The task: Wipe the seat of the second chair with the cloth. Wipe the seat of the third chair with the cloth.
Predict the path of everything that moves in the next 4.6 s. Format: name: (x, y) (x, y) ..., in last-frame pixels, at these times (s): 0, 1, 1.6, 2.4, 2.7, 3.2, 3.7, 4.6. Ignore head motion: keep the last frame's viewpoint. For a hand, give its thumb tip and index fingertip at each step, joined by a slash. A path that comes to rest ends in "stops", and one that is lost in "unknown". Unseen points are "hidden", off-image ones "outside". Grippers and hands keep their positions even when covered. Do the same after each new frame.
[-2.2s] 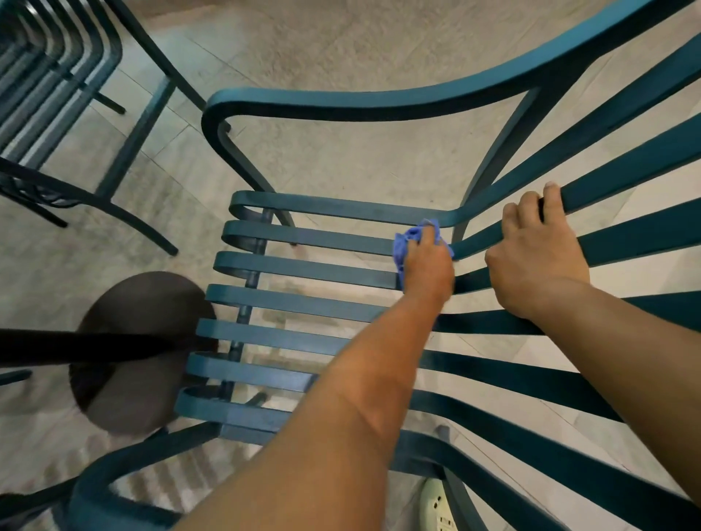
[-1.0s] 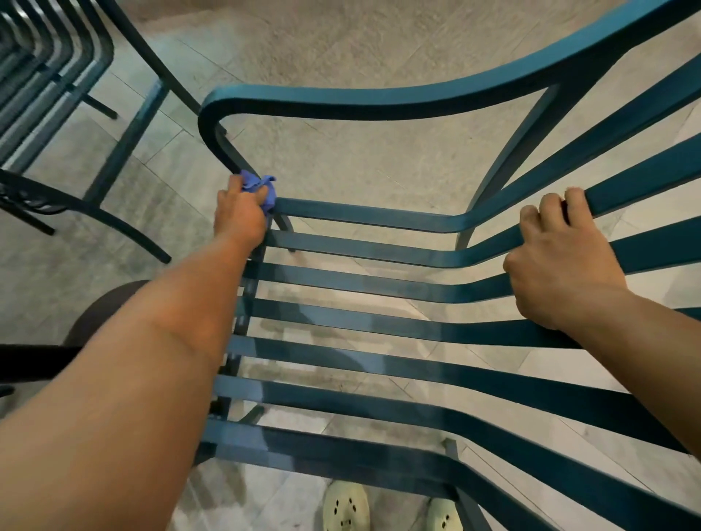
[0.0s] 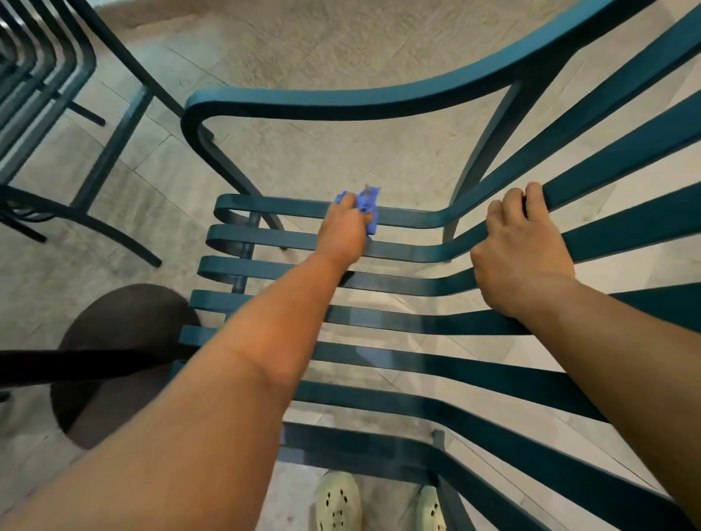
blue cleaning cloth: (360, 209) (296, 246) (340, 321) hidden hidden hidden hidden outside
left hand: (361, 225)/(372, 220) (297, 262)/(308, 253) (314, 316)/(324, 295) unknown
right hand: (479, 279)/(491, 249) (480, 286)/(490, 255) (373, 322)/(396, 292) unknown

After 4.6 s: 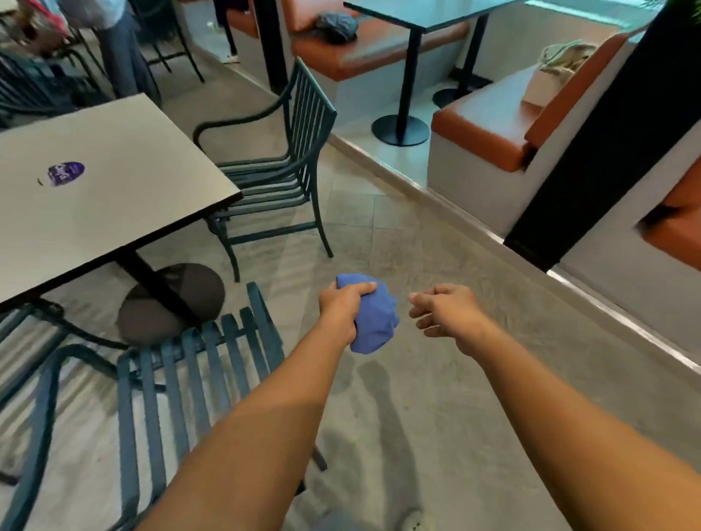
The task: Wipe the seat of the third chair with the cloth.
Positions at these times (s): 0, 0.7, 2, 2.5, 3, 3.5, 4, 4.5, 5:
blue cleaning cloth: (371, 313) (322, 223) hidden (241, 152) (252, 191) (278, 201) (228, 208) (247, 208) (291, 186)
left hand: (375, 286)/(363, 286) (319, 204)/(312, 208) unknown
right hand: (408, 295)/(416, 303) (350, 188)/(356, 192) (280, 120)/(283, 122) (279, 132)/(281, 131) (301, 163)/(299, 161) (306, 161)/(306, 160) stops

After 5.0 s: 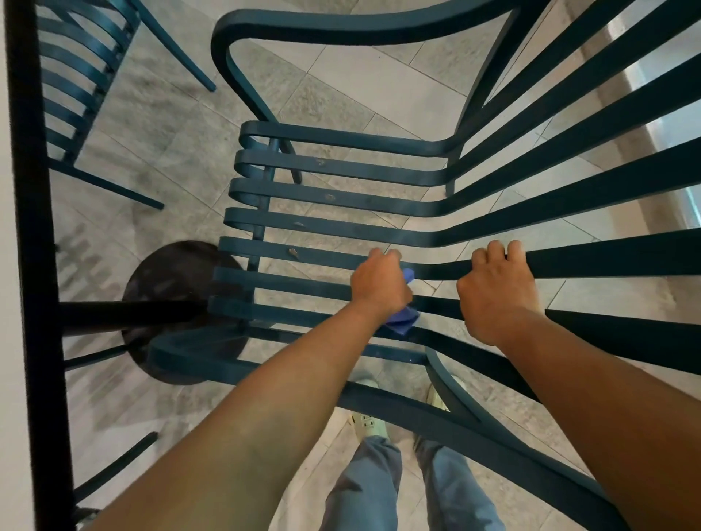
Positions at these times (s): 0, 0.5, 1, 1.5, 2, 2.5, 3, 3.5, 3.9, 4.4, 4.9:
blue cleaning cloth: (401, 300) (332, 277) (248, 268) (417, 305) (402, 255) (254, 232) (428, 261) (417, 223) (256, 202) (414, 230) (439, 191)
left hand: (408, 292)/(397, 280) (330, 295)/(333, 277) (253, 275)/(247, 262) (415, 288)/(411, 284) (398, 278)/(402, 250) (263, 242)/(245, 227) (424, 264)/(420, 256) (423, 233)/(416, 211) (245, 214)/(254, 203) (423, 231)/(421, 217) (438, 210)/(443, 195)
right hand: (469, 308)/(475, 286) (465, 308)/(471, 286) (465, 306)/(470, 282) (467, 308)/(473, 286) (464, 315)/(467, 288) (456, 318)/(456, 285) (455, 312)/(459, 284) (464, 249)/(461, 213) (461, 249)/(461, 215) (462, 243)/(465, 219) (465, 232)/(477, 205)

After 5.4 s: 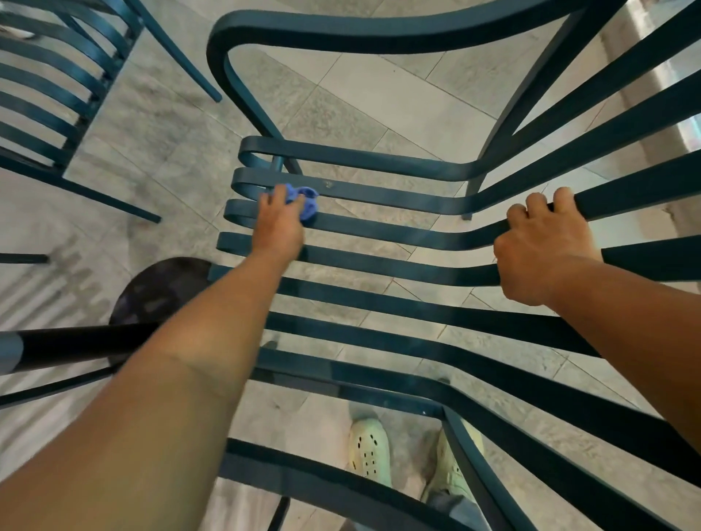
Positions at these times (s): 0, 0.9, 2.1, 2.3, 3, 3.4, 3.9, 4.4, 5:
blue cleaning cloth: (298, 203) (399, 230) (449, 183) (376, 179) (315, 175) (461, 193) (480, 151) (304, 141) (331, 144)
left hand: (310, 207)/(303, 190) (432, 243)/(417, 226) (450, 203)/(458, 178) (371, 199)/(379, 174) (334, 187)/(321, 164) (462, 208)/(461, 199) (468, 173)/(477, 151) (313, 144)/(306, 126) (344, 147)/(341, 134)
right hand: (500, 276)/(506, 247) (499, 270)/(506, 244) (494, 224)/(506, 200) (493, 227)/(503, 198) (495, 225)/(502, 197) (495, 228)/(506, 204) (507, 189)/(519, 149) (505, 190)/(513, 161) (505, 189)/(517, 157)

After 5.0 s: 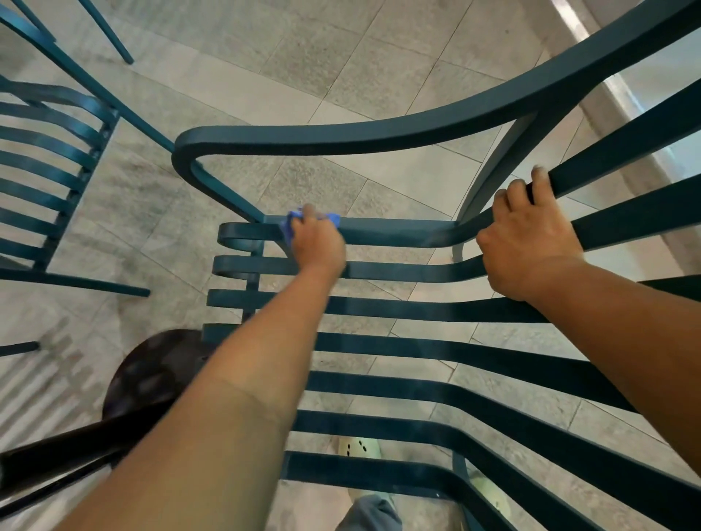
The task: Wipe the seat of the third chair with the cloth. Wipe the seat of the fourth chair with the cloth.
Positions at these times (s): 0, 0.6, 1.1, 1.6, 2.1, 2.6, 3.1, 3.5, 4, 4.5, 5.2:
blue cleaning cloth: (307, 224) (442, 266) (381, 312) (405, 492) outside hidden hidden hidden outside outside outside
left hand: (321, 226)/(316, 212) (430, 266)/(439, 268) (354, 295)/(369, 298) (378, 480)/(355, 445) outside/(298, 502) unknown
right hand: (486, 268)/(494, 231) (488, 267)/(500, 243) (487, 362)/(481, 319) (489, 527)/(511, 448) unknown

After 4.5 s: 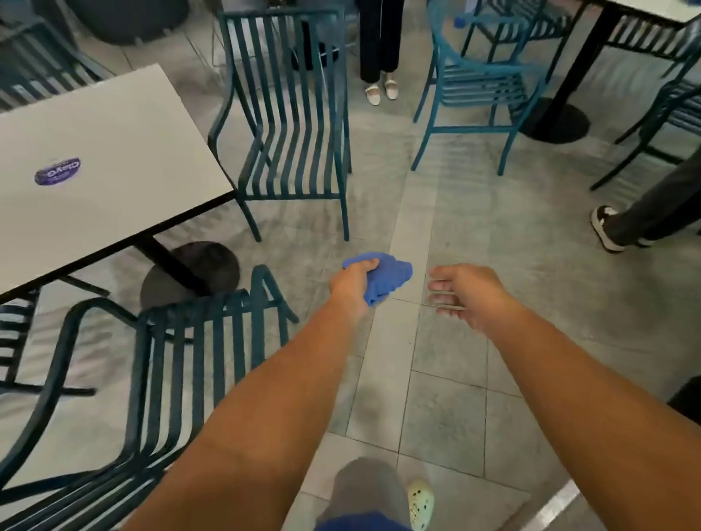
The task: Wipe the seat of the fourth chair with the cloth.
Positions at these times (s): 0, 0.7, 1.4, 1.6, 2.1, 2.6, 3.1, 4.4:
blue cleaning cloth: (381, 277) (376, 185) (365, 120) (350, 110) (311, 103) (307, 108) (313, 109) (309, 134)
left hand: (376, 262)/(375, 273) (368, 173)/(363, 189) (359, 107)/(355, 127) (344, 100)/(342, 115) (303, 96)/(304, 108) (306, 106)/(302, 112) (312, 109)/(307, 110) (313, 127)/(310, 133)
right hand: (424, 268)/(425, 273) (413, 145)/(417, 150) (393, 68)/(397, 72) (374, 62)/(379, 62) (331, 44)/(332, 48) (314, 59)/(318, 60) (315, 66)/(315, 67) (317, 98)/(312, 100)

